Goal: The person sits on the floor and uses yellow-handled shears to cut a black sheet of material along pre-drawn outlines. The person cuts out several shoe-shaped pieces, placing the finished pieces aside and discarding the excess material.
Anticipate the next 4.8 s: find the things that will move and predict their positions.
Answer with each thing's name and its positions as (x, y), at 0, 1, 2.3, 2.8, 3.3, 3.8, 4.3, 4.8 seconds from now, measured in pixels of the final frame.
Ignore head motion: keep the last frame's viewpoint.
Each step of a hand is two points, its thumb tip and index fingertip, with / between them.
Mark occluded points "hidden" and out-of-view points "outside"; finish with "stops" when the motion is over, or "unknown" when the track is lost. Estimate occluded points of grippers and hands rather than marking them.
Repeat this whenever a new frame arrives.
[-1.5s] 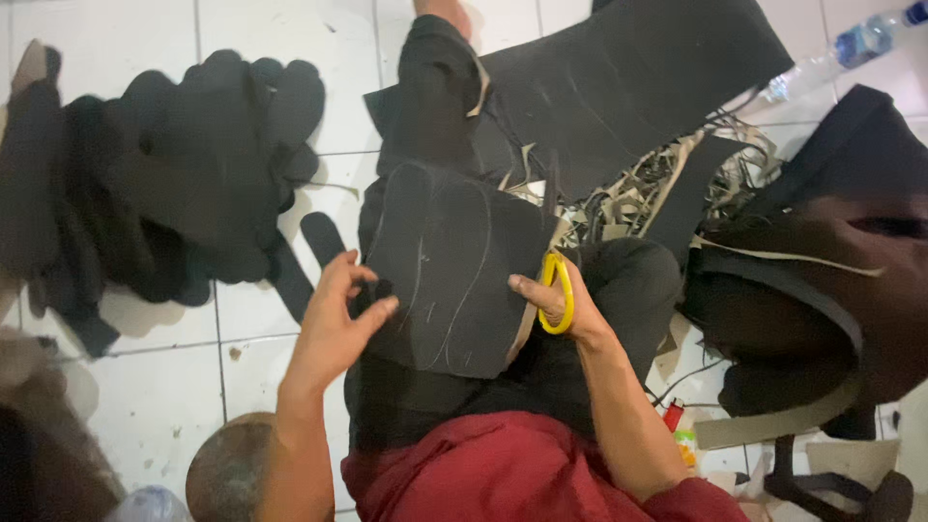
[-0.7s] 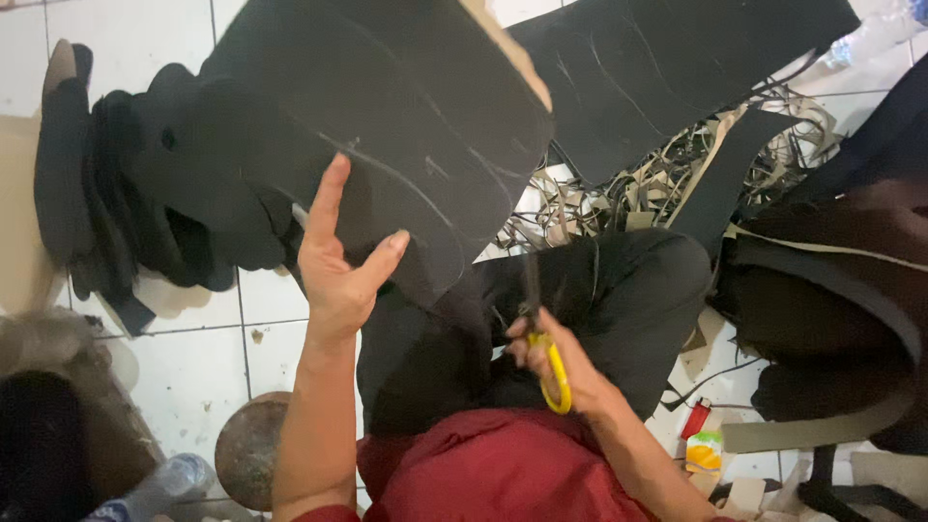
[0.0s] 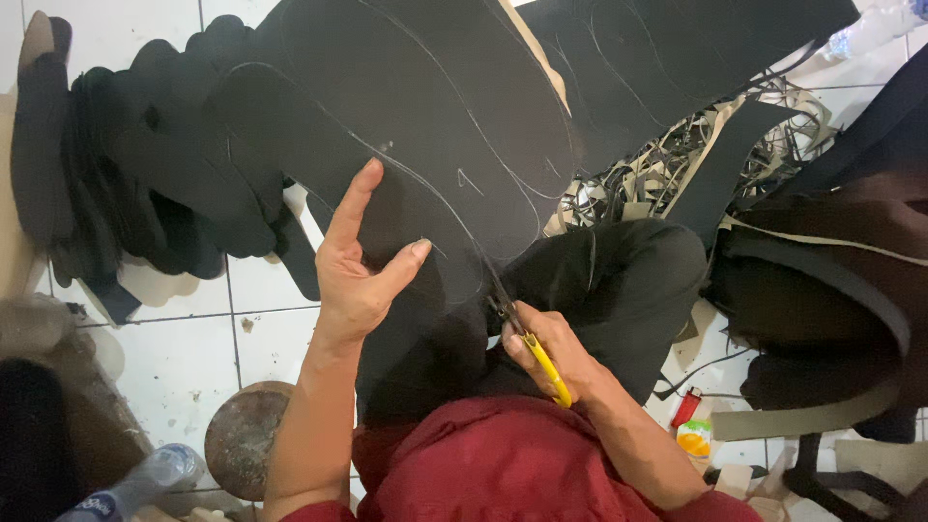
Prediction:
black sheet with drawn outlines: (413, 138) (454, 153) (486, 171) (453, 173) (472, 177) (493, 183) (492, 173) (533, 180)
left hand: (413, 244)/(361, 165) (436, 276)/(401, 198) (431, 275)/(406, 201) (425, 264)/(400, 189) (435, 278)/(406, 198) (433, 255)/(398, 178) (446, 263)/(415, 187) (467, 280)/(453, 220)
right hand: (509, 338)/(513, 343) (511, 335)/(519, 343) (504, 332)/(523, 341) (494, 344)/(503, 342) (496, 330)/(510, 339) (505, 347)/(504, 334) (488, 337)/(494, 338) (487, 334)/(491, 321)

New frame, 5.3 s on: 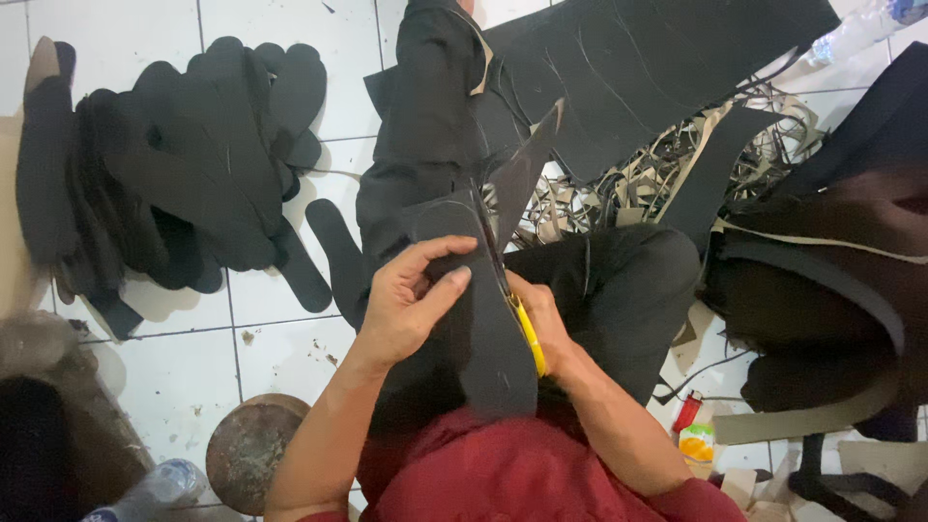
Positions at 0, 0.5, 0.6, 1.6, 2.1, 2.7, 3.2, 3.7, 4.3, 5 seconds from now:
yellow-handled shears: (512, 296) (515, 305) (515, 306) (520, 304) (522, 299) (540, 305) (554, 308) (508, 296) (524, 292) (516, 284)
black shoe-shaped piece: (483, 312) (481, 319) (482, 317) (468, 331) (460, 334) (435, 347) (402, 350) (375, 253) (361, 265) (393, 175)
left hand: (465, 277)/(468, 245) (461, 280)/(452, 237) (463, 280)/(453, 237) (460, 287)/(450, 241) (466, 289)/(463, 239) (450, 296)/(459, 250) (437, 299)/(465, 256) (441, 235)/(426, 205) (468, 242)/(454, 217) (438, 223)/(389, 235)
right hand: (487, 315)/(491, 305) (486, 337)/(479, 305) (490, 328)/(481, 306) (510, 306)/(504, 306) (509, 305)/(504, 308) (522, 311)/(531, 317) (543, 317)/(561, 327) (496, 308)/(494, 322) (517, 294)/(506, 307) (503, 296)/(499, 317)

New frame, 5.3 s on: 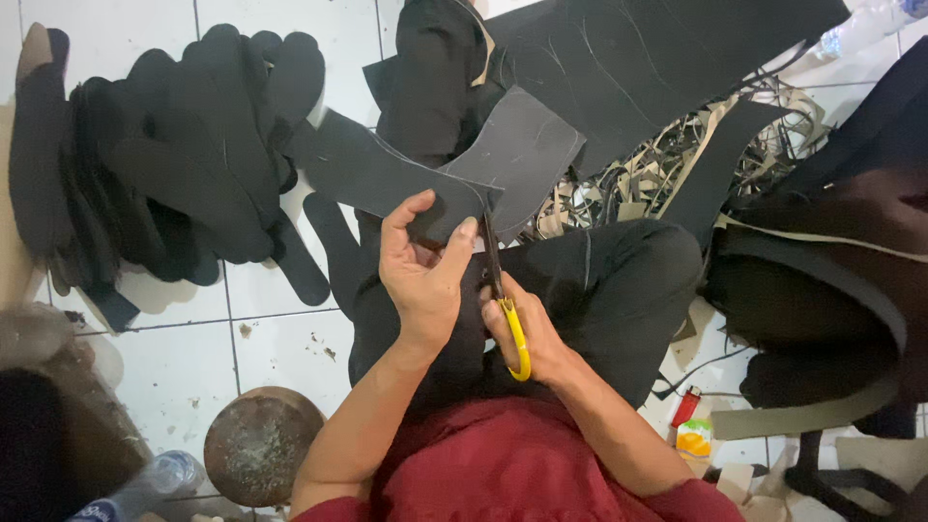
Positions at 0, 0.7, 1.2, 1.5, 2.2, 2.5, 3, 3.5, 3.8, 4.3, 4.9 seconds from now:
yellow-handled shears: (500, 291) (509, 285) (519, 291) (523, 297) (516, 308) (516, 300) (521, 309) (543, 320) (543, 344) (551, 371) (527, 312)
black shoe-shaped piece: (389, 181) (391, 187) (375, 159) (388, 145) (395, 150) (419, 152) (423, 159) (449, 205) (458, 207) (474, 245) (471, 260)
left hand: (469, 227)/(433, 205) (471, 245)/(443, 219) (468, 251)/(439, 207) (461, 251)/(434, 196) (421, 223)/(396, 164) (451, 252)/(431, 193) (436, 226)/(422, 180) (472, 255)/(450, 189) (482, 260)/(453, 192) (478, 251)/(454, 194) (463, 246)/(434, 186)
right hand: (491, 304)/(482, 305) (498, 297)/(478, 282) (511, 295)/(504, 305) (514, 303)/(518, 312) (507, 319)/(515, 330) (504, 315)/(503, 315) (512, 318)/(513, 338) (512, 323)/(512, 325) (532, 302)/(532, 301) (509, 333)/(504, 282) (506, 335)/(509, 321)

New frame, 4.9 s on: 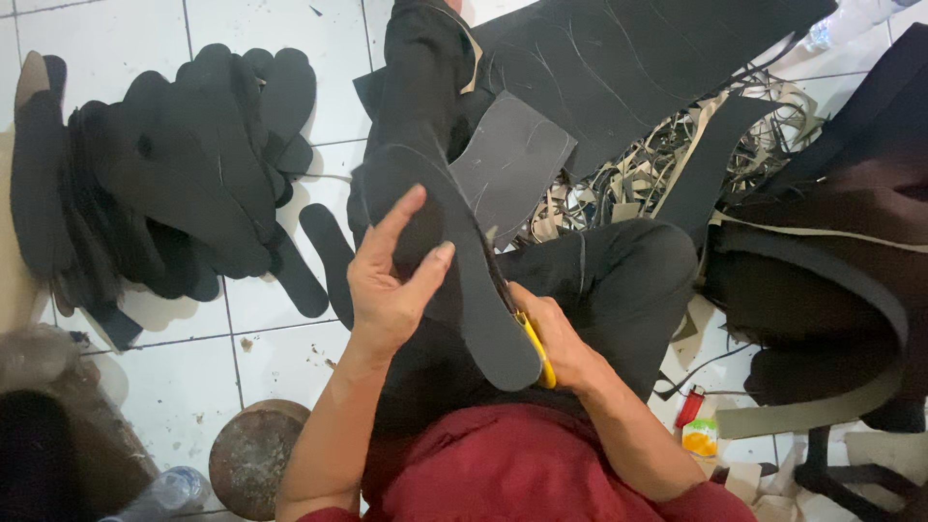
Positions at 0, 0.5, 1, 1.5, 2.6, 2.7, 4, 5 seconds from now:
yellow-handled shears: (519, 316) (524, 299) (527, 297) (528, 293) (532, 291) (535, 294) (543, 309) (502, 300)
black shoe-shaped piece: (457, 268) (466, 288) (463, 298) (461, 301) (426, 334) (417, 338) (394, 364) (339, 216)
left hand: (449, 254)/(416, 196) (463, 274)/(440, 215) (467, 290)/(457, 230) (463, 284)/(463, 239) (449, 292)/(459, 243) (445, 294)/(458, 244) (433, 325)/(466, 291) (442, 246)/(417, 216)
right hand: (498, 341)/(502, 326) (513, 304)/(509, 310) (516, 306)/(517, 308) (518, 296)/(522, 308) (520, 297)/(527, 305) (523, 300)/(530, 306) (536, 327)/(558, 327) (494, 320)/(470, 292)

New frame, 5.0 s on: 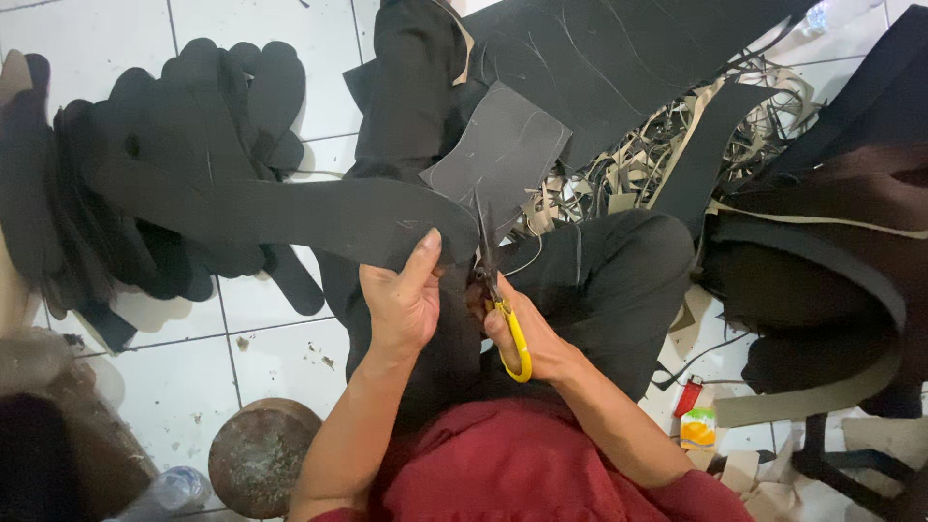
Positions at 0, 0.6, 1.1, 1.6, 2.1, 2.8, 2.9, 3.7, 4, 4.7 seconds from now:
yellow-handled shears: (497, 296) (501, 291) (511, 294) (519, 297) (516, 294) (498, 301) (501, 302) (602, 239) (588, 224) (589, 226)
black sheet with drawn outlines: (499, 152) (499, 152) (499, 152) (499, 152) (499, 152) (499, 152) (499, 152) (499, 152) (499, 152) (532, 140)
black shoe-shaped piece: (331, 215) (321, 230) (314, 212) (310, 209) (319, 208) (329, 206) (331, 207) (166, 179) (171, 204) (171, 204)
left hand: (436, 243)/(410, 213) (434, 252)/(419, 230) (437, 248)/(426, 225) (430, 246)/(419, 223) (429, 255)/(425, 235) (427, 255)/(420, 226) (425, 258)/(416, 225) (213, 254)/(147, 266) (332, 217)/(306, 194) (501, 176)/(492, 142)
right hand: (490, 316)/(465, 289) (493, 301)/(479, 298) (505, 302)/(509, 312) (510, 300)/(525, 313) (507, 305)/(516, 308) (490, 316)/(488, 322) (492, 309)/(493, 321) (581, 238)/(569, 254) (554, 229)/(558, 240) (563, 229)/(560, 239)

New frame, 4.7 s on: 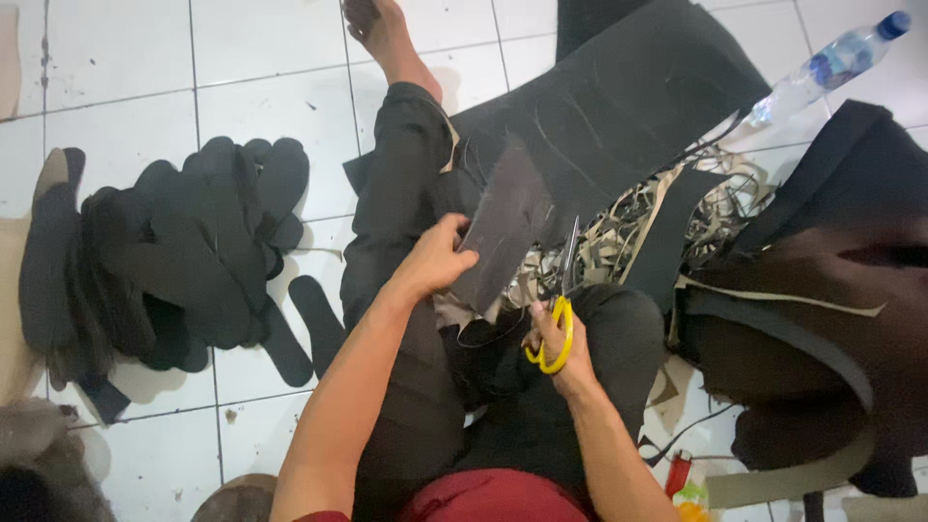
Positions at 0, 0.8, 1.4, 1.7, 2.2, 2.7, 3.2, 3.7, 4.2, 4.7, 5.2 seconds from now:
yellow-handled shears: (560, 302) (564, 319) (519, 316) (506, 309) (502, 306) (498, 356) (475, 382) (466, 385) (482, 383) (477, 388) (490, 385)
black sheet with drawn outlines: (503, 225) (576, 205) (438, 208) (381, 218) (363, 229) (390, 223) (370, 183) (373, 176) (403, 193) (380, 193) (409, 221)
left hand: (475, 257)/(468, 226) (544, 229)/(544, 201) (429, 254)/(415, 200) (376, 271)/(373, 222) (360, 279)/(352, 232) (392, 274)/(379, 225) (379, 267)/(357, 207) (389, 282)/(365, 213) (410, 297)/(389, 231) (386, 280)/(362, 218) (416, 306)/(399, 243)
right hand: (535, 304)/(534, 313) (548, 296)/(534, 310) (497, 326)/(501, 309) (491, 333)/(498, 338) (480, 332)/(505, 308) (485, 371)/(487, 363) (464, 395)/(448, 389) (456, 418)/(446, 392) (465, 390)/(474, 402) (461, 403)/(471, 407) (469, 391)/(480, 398)

